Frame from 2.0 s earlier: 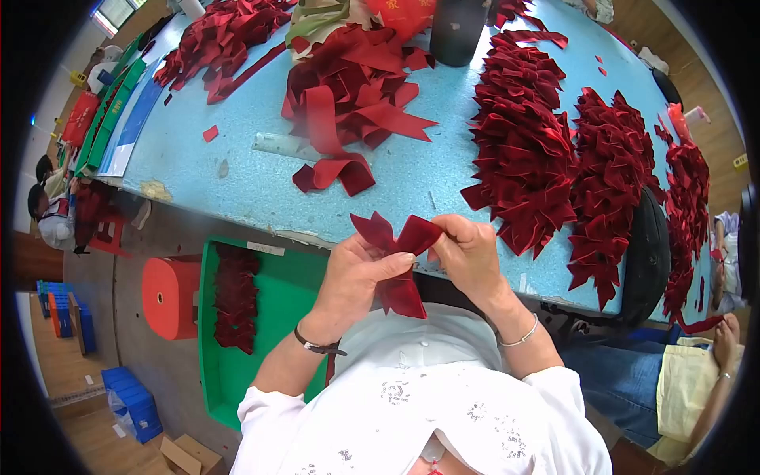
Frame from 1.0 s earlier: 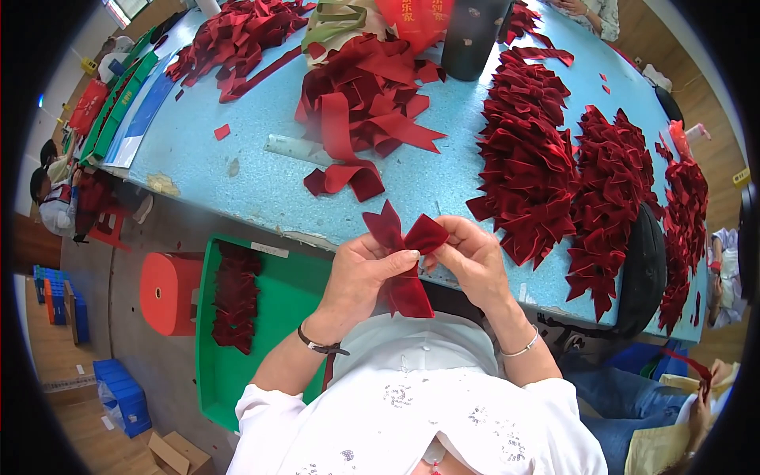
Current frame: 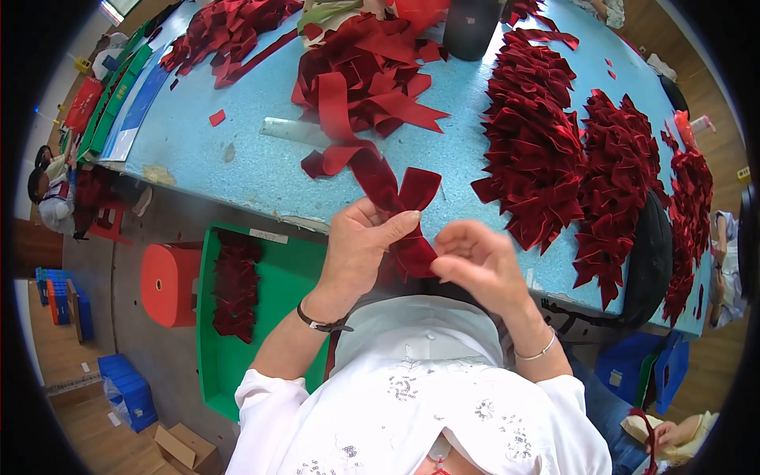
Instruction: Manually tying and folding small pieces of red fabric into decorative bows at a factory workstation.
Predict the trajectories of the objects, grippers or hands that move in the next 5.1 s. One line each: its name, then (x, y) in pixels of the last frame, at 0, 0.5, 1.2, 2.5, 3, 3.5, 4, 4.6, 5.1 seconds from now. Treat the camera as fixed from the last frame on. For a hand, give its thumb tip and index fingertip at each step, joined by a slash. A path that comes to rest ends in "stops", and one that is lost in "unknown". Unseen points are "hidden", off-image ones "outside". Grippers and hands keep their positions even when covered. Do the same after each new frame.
dark red velvet ribbon bow: (401, 217) (413, 228) (434, 217) (431, 235) (429, 235) (407, 240) (425, 242) (430, 240) (434, 247)
left hand: (412, 215)/(412, 206) (417, 229)/(419, 224) (407, 223)/(416, 212) (423, 222)/(421, 237) (424, 228)/(421, 237) (397, 224)/(397, 239) (417, 241)/(415, 236) (435, 249)/(434, 232) (436, 256)/(433, 240)
right hand: (448, 239)/(444, 238) (462, 230)/(453, 237) (466, 229)/(454, 219) (463, 213)/(450, 227) (446, 229)/(442, 225) (503, 192)/(493, 192) (444, 240)/(441, 228) (453, 228)/(443, 224) (447, 231)/(444, 228)

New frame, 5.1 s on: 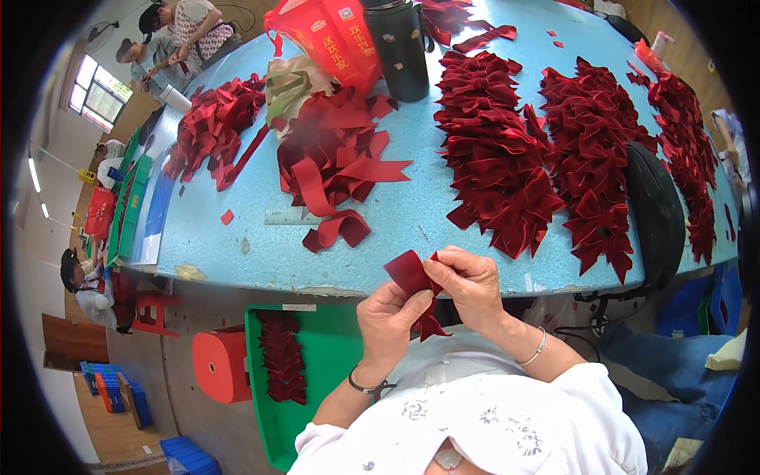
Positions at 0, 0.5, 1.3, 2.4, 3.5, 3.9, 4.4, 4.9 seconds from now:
dark red velvet ribbon bow: (422, 285) (417, 282) (424, 288) (423, 275) (411, 267) stops
left hand: (426, 292)/(422, 279) (416, 287)/(412, 273) (408, 279)/(404, 266) (415, 279)/(418, 270) (406, 273)/(403, 264) (420, 286)/(423, 276) (414, 277)/(420, 279) (412, 271)/(420, 280)
right hand: (428, 268)/(425, 267) (468, 245)/(461, 239) (428, 274)/(422, 274) (436, 265)/(433, 265) (440, 290)/(437, 283) (445, 272)/(442, 271) (436, 278)/(435, 268) (443, 265)/(437, 268)

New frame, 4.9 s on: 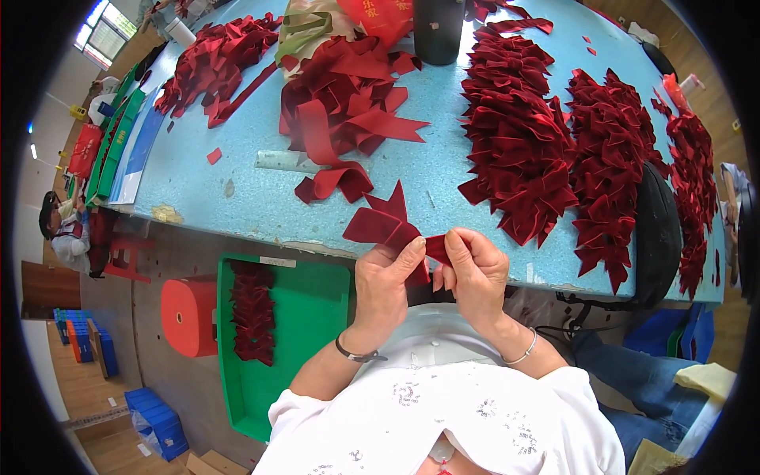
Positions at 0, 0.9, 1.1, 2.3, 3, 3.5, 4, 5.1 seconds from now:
dark red velvet ribbon bow: (410, 235) (402, 245) (404, 250) (407, 248) (416, 258) (427, 271) (452, 248) (449, 263)
left hand: (415, 239)/(420, 250) (405, 252)/(412, 262) (413, 253)/(420, 262) (415, 249)/(419, 261) (414, 268)/(418, 281) (434, 285)/(432, 296) (404, 264)/(408, 265) (409, 254)/(414, 259)
right hand: (450, 238)/(441, 240) (436, 254)/(438, 263) (447, 256)/(447, 262) (465, 265)/(466, 258) (448, 274)/(443, 282) (445, 258)/(435, 257) (475, 238)/(472, 222) (450, 276)/(451, 260)

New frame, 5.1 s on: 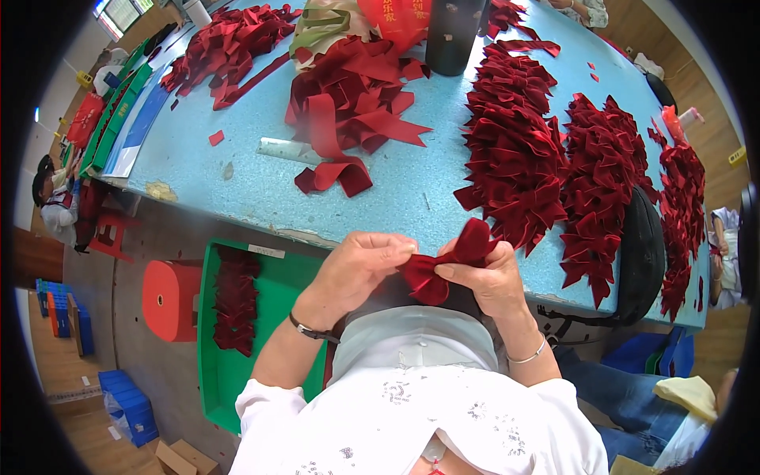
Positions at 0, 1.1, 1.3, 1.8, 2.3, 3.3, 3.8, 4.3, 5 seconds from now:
dark red velvet ribbon bow: (442, 262) (448, 298) (452, 287) (436, 284) (432, 264) (462, 269) (460, 270) (464, 275) (458, 276)
left hand: (404, 249)/(409, 255) (404, 296)/(396, 266) (410, 280)/(397, 245) (433, 296)/(442, 274) (420, 257)/(426, 243) (444, 271)/(449, 247) (440, 265)/(438, 251) (443, 288)/(451, 262) (438, 273)/(438, 251)
right hand: (441, 275)/(444, 260) (449, 315)/(447, 312) (451, 308)/(447, 304) (447, 296)/(443, 285) (468, 287)/(498, 241) (443, 276)/(457, 257) (444, 282)/(460, 264) (452, 280)/(463, 262) (443, 289)/(466, 272)

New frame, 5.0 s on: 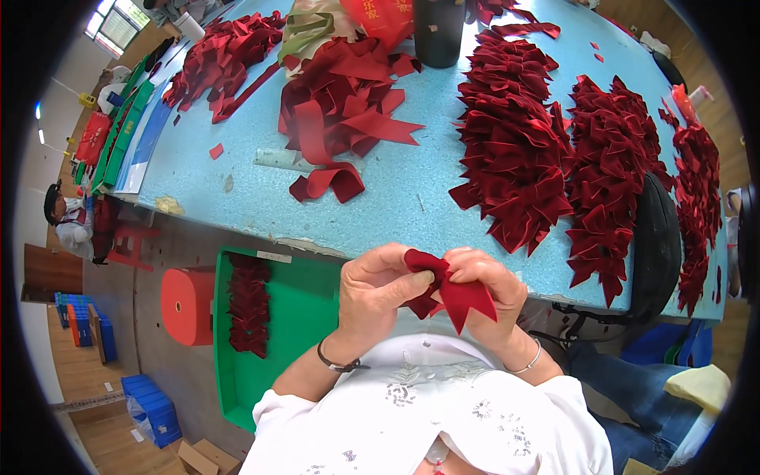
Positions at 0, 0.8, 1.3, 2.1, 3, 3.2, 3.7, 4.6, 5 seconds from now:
dark red velvet ribbon bow: (446, 283) (443, 283) (445, 288) (446, 287) (451, 283) (450, 282) (440, 293) (439, 303) (442, 300)
left hand: (425, 281)/(425, 258) (417, 274)/(435, 255) (416, 273)/(440, 264) (430, 299)/(425, 288) (439, 302)/(433, 286) (437, 294)/(432, 280) (428, 289)/(427, 276) (415, 286)/(409, 285) (413, 291)/(413, 280)
right hand: (434, 296)/(455, 278) (440, 287)/(452, 263) (451, 282)/(451, 268) (455, 270)/(448, 272) (457, 269)/(453, 271) (459, 268)/(454, 264) (444, 279)/(443, 274) (447, 283)/(433, 271) (451, 284)/(445, 278)

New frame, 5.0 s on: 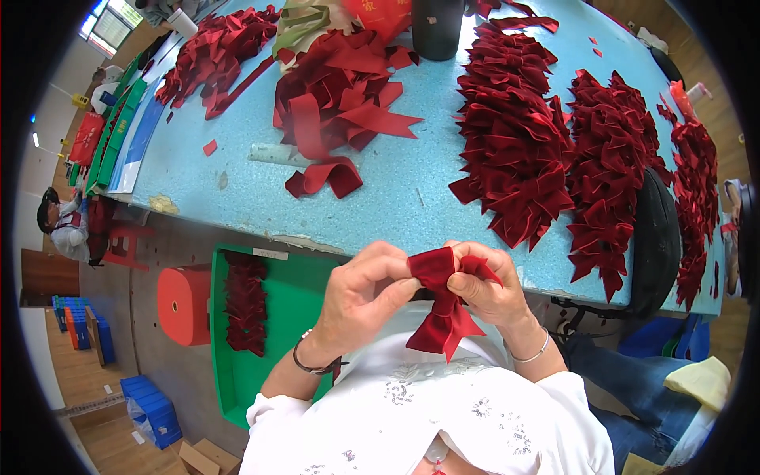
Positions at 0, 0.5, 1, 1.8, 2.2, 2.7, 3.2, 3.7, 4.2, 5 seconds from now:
dark red velvet ribbon bow: (444, 298) (441, 308) (441, 306) (443, 294) (438, 296) (437, 289) (437, 291) (432, 282) (445, 288) (442, 295)
left hand: (415, 289)/(415, 278) (423, 277)/(423, 248) (420, 265)/(414, 251) (414, 267)/(416, 234) (409, 257)/(406, 231) (405, 245)/(401, 220) (407, 250)/(402, 225) (409, 253)/(397, 233) (403, 257)/(401, 239) (423, 266)/(424, 270)
right hand: (454, 281)/(447, 275) (443, 293)/(444, 289) (441, 299)/(445, 293) (446, 279)/(446, 278) (439, 284)/(448, 281) (433, 283)/(442, 277) (432, 283)/(429, 270) (423, 295)/(423, 277) (439, 285)/(435, 268) (432, 299)/(438, 290)

